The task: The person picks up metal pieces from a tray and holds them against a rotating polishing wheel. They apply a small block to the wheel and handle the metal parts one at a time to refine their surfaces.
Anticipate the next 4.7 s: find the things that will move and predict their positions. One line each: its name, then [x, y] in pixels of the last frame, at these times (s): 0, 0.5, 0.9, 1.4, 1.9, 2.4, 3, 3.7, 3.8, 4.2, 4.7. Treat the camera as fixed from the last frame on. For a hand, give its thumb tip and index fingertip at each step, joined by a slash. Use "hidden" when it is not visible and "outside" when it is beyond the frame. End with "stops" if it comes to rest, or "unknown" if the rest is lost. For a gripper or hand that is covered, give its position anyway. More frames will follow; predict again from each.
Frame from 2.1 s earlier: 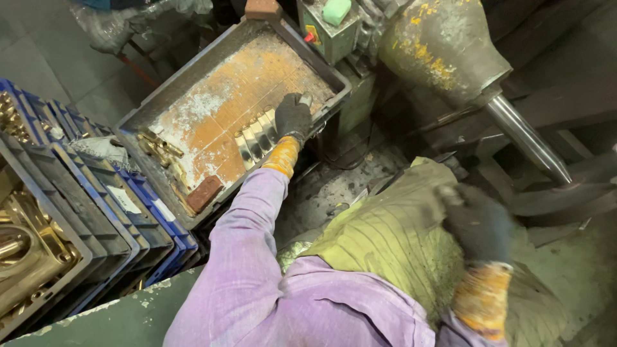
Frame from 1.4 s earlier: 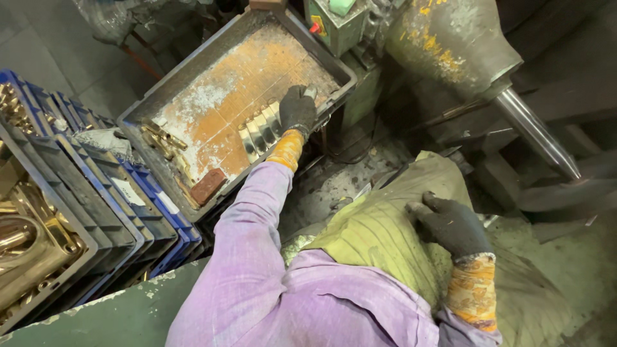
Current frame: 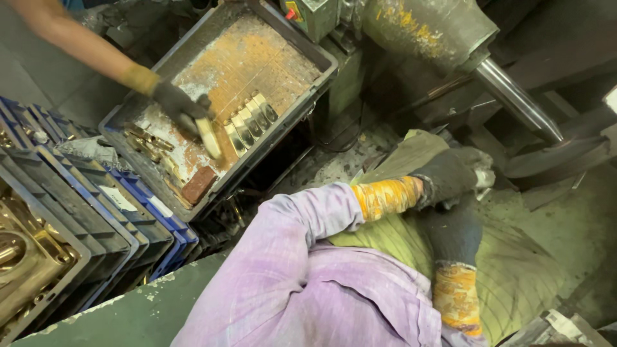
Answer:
flat brass lever handle: [265, 108] [265, 108] hidden hidden hidden hidden hidden hidden [308, 82] [451, 181] [520, 224]
left hand: [493, 179]/[490, 175] [331, 103]/[332, 95] [262, 76]/[253, 67] [269, 70]/[256, 72] [271, 58]/[267, 67] [265, 85]/[262, 90] [296, 71]/[291, 70] [290, 69]/[292, 68] [301, 78]/[310, 75] [425, 132]/[431, 140] [489, 178]/[499, 195]
right hand: [423, 201]/[461, 182] [394, 161]/[424, 136] [368, 167]/[379, 136] [378, 164]/[387, 137] [381, 165]/[388, 139] [381, 166]/[387, 141] [383, 168]/[390, 145] [382, 174]/[392, 148] [392, 172]/[408, 144] [471, 196]/[492, 169] [539, 252]/[535, 237]

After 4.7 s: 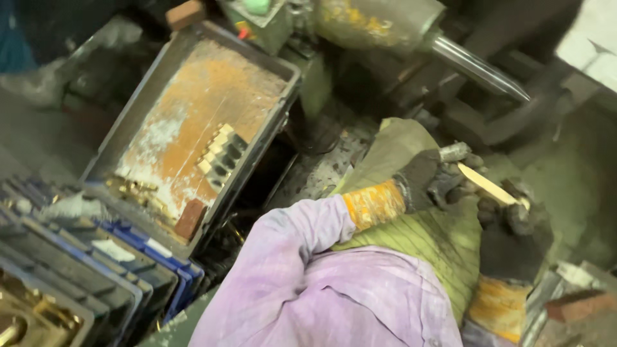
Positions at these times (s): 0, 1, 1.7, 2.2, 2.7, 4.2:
flat brass lever handle: [490, 186] [573, 201] [537, 219] [560, 195] [512, 169] [494, 149]
left hand: [457, 150]/[470, 164] [523, 174]/[530, 175] [540, 185]/[543, 177] [517, 206]/[523, 170] [489, 173]/[499, 150] [494, 150]/[489, 138]
right hand: [520, 208]/[514, 195] outside/[609, 214] [535, 216]/[518, 207] outside/[579, 174] [521, 187]/[523, 178] [501, 164]/[498, 157]

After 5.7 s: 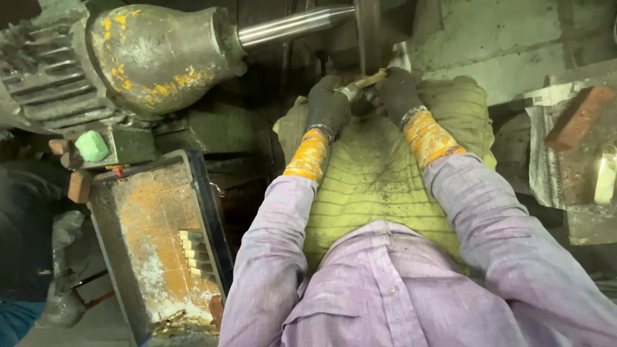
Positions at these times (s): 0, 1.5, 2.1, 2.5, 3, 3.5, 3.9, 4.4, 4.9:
flat brass lever handle: [364, 82] [377, 108] [370, 98] [366, 98] [367, 96] [368, 97] [370, 96] [400, 100] [386, 111]
left hand: [354, 85]/[345, 79] [341, 98]/[357, 101] [355, 91]/[359, 99] [354, 90]/[357, 105] [352, 88]/[359, 102] [353, 86]/[365, 96] [356, 86]/[367, 95] [362, 111]/[366, 107] [362, 140]/[354, 116]
right hand: [380, 81]/[373, 78] [374, 130]/[380, 112] [364, 114]/[369, 104] [364, 112]/[366, 105] [361, 113]/[370, 102] [362, 111]/[371, 112] [362, 112]/[368, 111] [406, 110]/[393, 105] [397, 114]/[389, 98]

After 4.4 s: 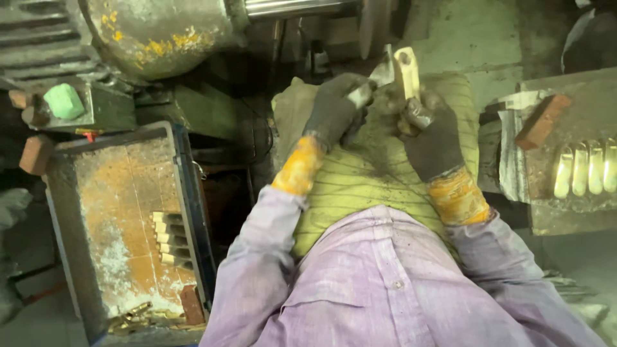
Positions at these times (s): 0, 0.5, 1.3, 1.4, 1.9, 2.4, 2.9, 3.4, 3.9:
flat brass lever handle: [409, 79] [393, 91] [350, 79] [349, 77] [356, 73] [358, 71] [360, 71] [364, 72] [368, 74]
left hand: [368, 90]/[371, 87] [366, 120]/[359, 95] [338, 85]/[339, 79] [338, 84]/[339, 76] [336, 70]/[341, 73] [334, 68]/[339, 80] [336, 69]/[343, 74] [340, 77]/[343, 91] [337, 75]/[348, 78]
right hand: [414, 89]/[401, 84] [406, 92]/[398, 77] [350, 98]/[351, 78] [349, 97]/[350, 76] [355, 91]/[357, 84] [363, 79]/[361, 80] [367, 80]/[369, 75] [362, 77]/[362, 76] [383, 93]/[372, 97]

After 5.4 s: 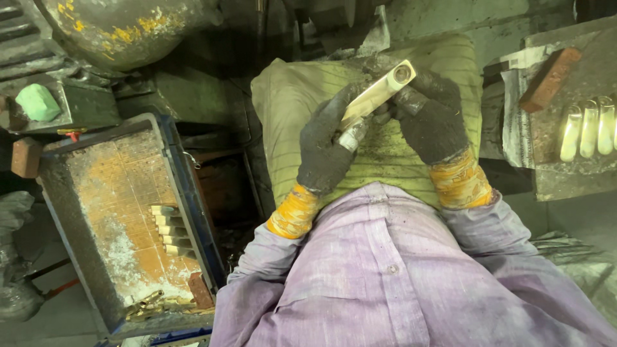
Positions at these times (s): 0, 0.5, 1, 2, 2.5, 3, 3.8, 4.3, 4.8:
flat brass lever handle: [378, 93] [382, 97] [378, 99] [334, 78] [340, 67] [341, 67] [342, 53] [340, 48] [345, 39]
reddish-brown polishing compound block: [550, 79] [550, 79] [550, 79] [550, 79] [548, 73] [384, 64] [424, 24] [583, 39] [562, 87]
left hand: [361, 124]/[350, 87] [366, 130]/[353, 91] [368, 132]/[356, 94] [327, 108]/[321, 86] [336, 89]/[336, 76] [338, 73]/[334, 64] [335, 63]/[329, 60] [335, 61]/[332, 50] [343, 49]/[338, 35]
right hand: [400, 93]/[385, 73] [403, 93]/[388, 75] [400, 96]/[385, 66] [465, 53]/[488, 28] [535, 55]/[559, 43] [379, 74]/[371, 73] [429, 24]/[412, 18] [539, 46]/[597, 38] [489, 22]/[505, 1]

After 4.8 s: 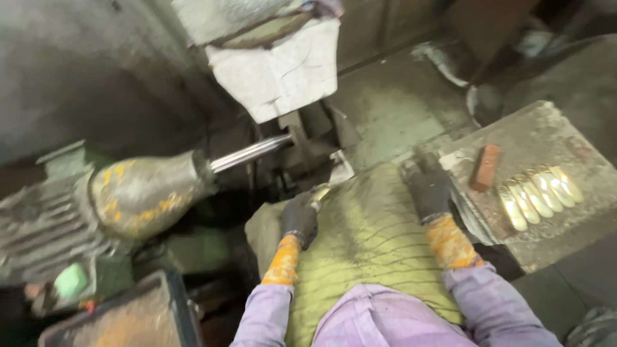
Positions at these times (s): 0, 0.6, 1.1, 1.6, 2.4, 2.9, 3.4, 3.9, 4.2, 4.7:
flat brass lever handle: [319, 194] [332, 220] [325, 247] [324, 217] [335, 204] [330, 199] [327, 201] [332, 194] [334, 196] [328, 199]
left hand: [318, 200]/[314, 192] [274, 234]/[256, 209] [258, 239]/[247, 237] [275, 216]/[270, 210] [313, 186]/[319, 198] [309, 189]/[322, 192] [316, 195]/[322, 195] [322, 192]/[318, 185] [329, 197]/[319, 190] [308, 191]/[322, 192]
right hand: [408, 167]/[413, 153] [328, 220]/[317, 226] [322, 251]/[317, 260] [327, 243]/[343, 232] [330, 226]/[332, 212] [322, 213]/[332, 201] [317, 209]/[329, 204] [323, 208]/[336, 197] [322, 212]/[337, 198] [317, 213]/[331, 199]

